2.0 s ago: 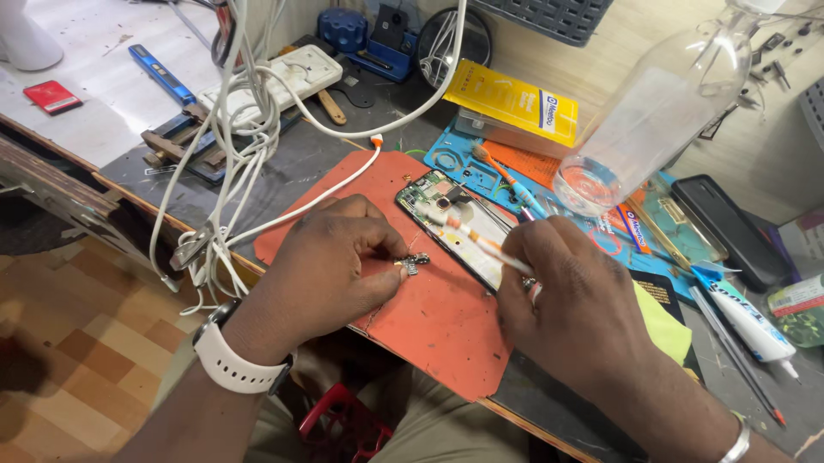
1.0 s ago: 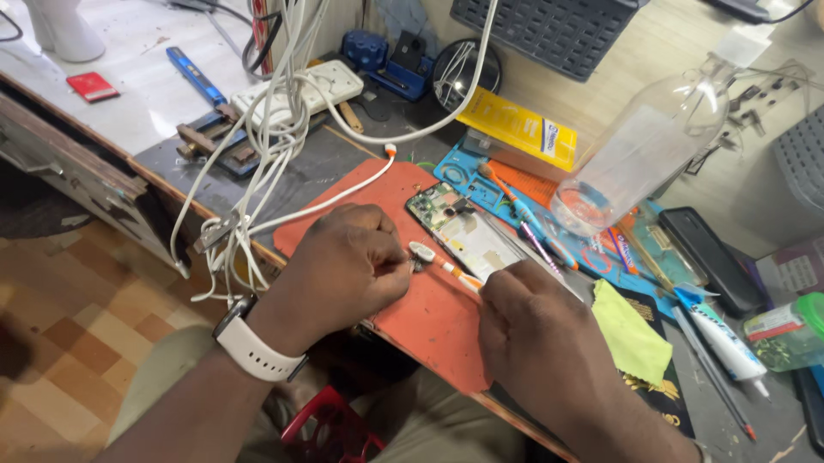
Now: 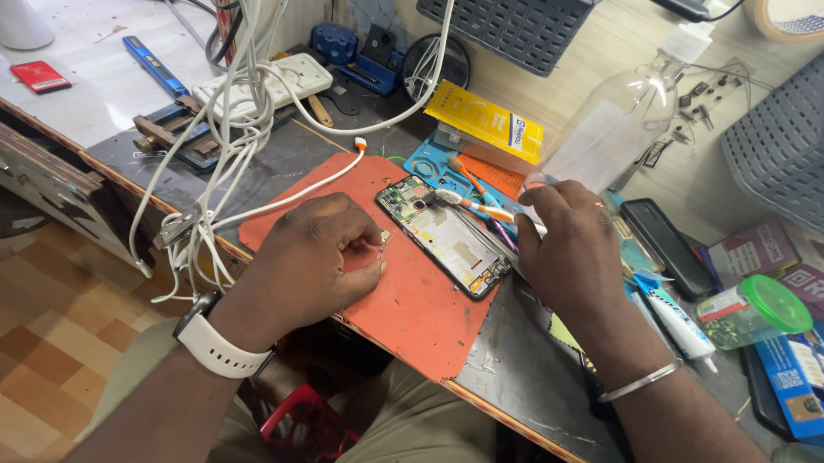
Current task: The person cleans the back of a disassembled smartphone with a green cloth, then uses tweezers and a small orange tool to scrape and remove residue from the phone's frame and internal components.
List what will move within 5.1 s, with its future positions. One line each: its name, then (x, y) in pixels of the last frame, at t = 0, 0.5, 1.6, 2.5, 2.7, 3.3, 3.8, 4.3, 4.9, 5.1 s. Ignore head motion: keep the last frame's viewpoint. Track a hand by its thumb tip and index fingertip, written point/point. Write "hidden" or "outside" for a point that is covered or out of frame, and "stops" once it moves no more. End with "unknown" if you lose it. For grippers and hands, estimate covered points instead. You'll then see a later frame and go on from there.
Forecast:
orange and white toothbrush: (500, 215) (516, 223) stops
metal tweezers: (496, 242) (501, 241) (515, 268) (492, 291) (489, 294) (501, 308) (495, 307) (492, 307) (482, 296) (481, 296)
small circuit board: (384, 239) (386, 243) (395, 263) (393, 270) (391, 261) stops
left hand: (377, 266)/(368, 247) (379, 253)/(371, 239) (373, 268)/(373, 255) (378, 282)/(372, 267) (380, 282)/(369, 263) (376, 270)/(368, 258) (380, 258)/(381, 242) (379, 259)/(375, 245) stops
right hand: (520, 217)/(524, 198) (532, 265)/(528, 250) (462, 262)/(448, 244) (447, 284)/(444, 267) (443, 288)/(439, 276) (453, 302)/(453, 285) (450, 310)/(447, 292) (451, 301)/(439, 281) (445, 288)/(432, 277) (449, 288)/(434, 280)

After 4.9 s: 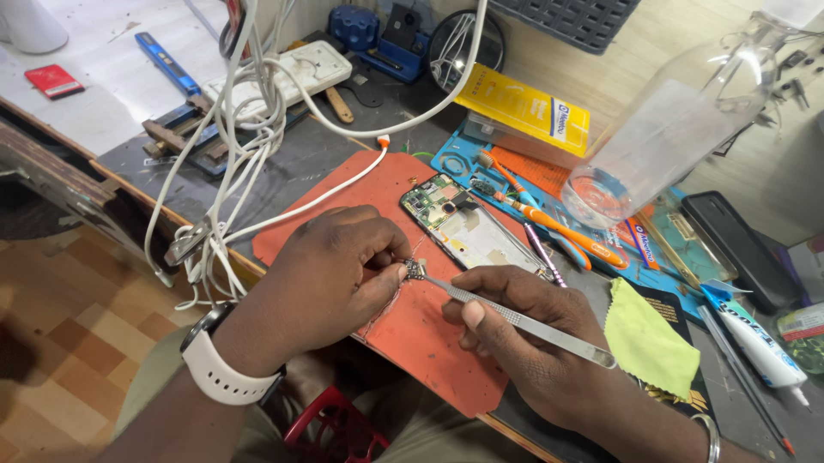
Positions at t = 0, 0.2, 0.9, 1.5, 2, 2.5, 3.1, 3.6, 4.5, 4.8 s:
metal tweezers: (515, 319) (514, 319) (508, 320) (511, 325) (508, 324) (508, 324) (502, 322) (505, 317) (499, 323) (499, 326)
right hand: (472, 309)/(457, 293) (476, 309)/(459, 296) (469, 313)/(453, 292) (469, 323)/(456, 301) (466, 327)/(454, 297) (469, 323)/(458, 293) (472, 325)/(458, 295) (471, 315)/(462, 286) (465, 322)/(457, 291) (461, 324)/(455, 293)

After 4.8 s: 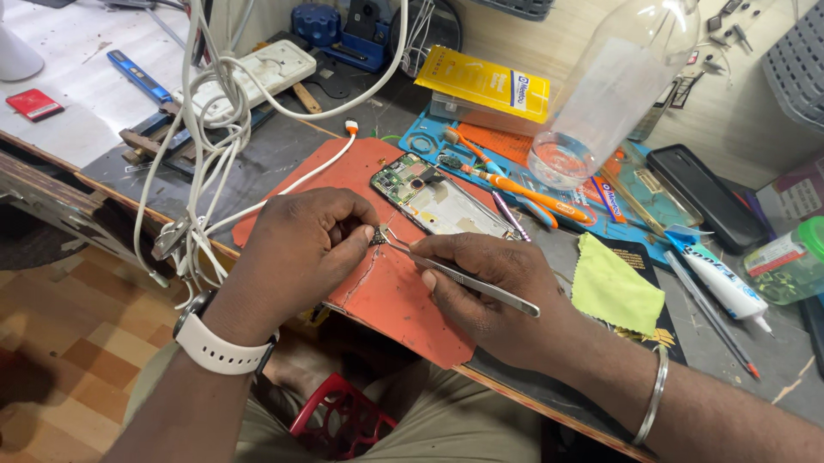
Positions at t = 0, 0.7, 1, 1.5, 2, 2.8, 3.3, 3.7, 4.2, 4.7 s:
metal tweezers: (461, 278) (473, 260) (469, 261) (467, 263) (467, 262) (468, 263) (471, 259) (482, 258) (474, 266) (467, 267)
left hand: (366, 234)/(367, 227) (365, 234)/(368, 225) (364, 233)/(367, 227) (361, 232)/(367, 225) (360, 233)/(368, 227) (361, 234)/(369, 229) (364, 233)/(369, 227) (367, 232)/(370, 225) (361, 252)/(368, 227) (358, 252)/(367, 229)
right hand: (425, 279)/(420, 254) (439, 261)/(417, 242) (433, 264)/(414, 243) (431, 268)/(412, 245) (430, 267)/(412, 244) (433, 266)/(412, 246) (437, 262)/(416, 247) (445, 257)/(431, 244) (440, 270)/(431, 252) (437, 274)/(426, 253)

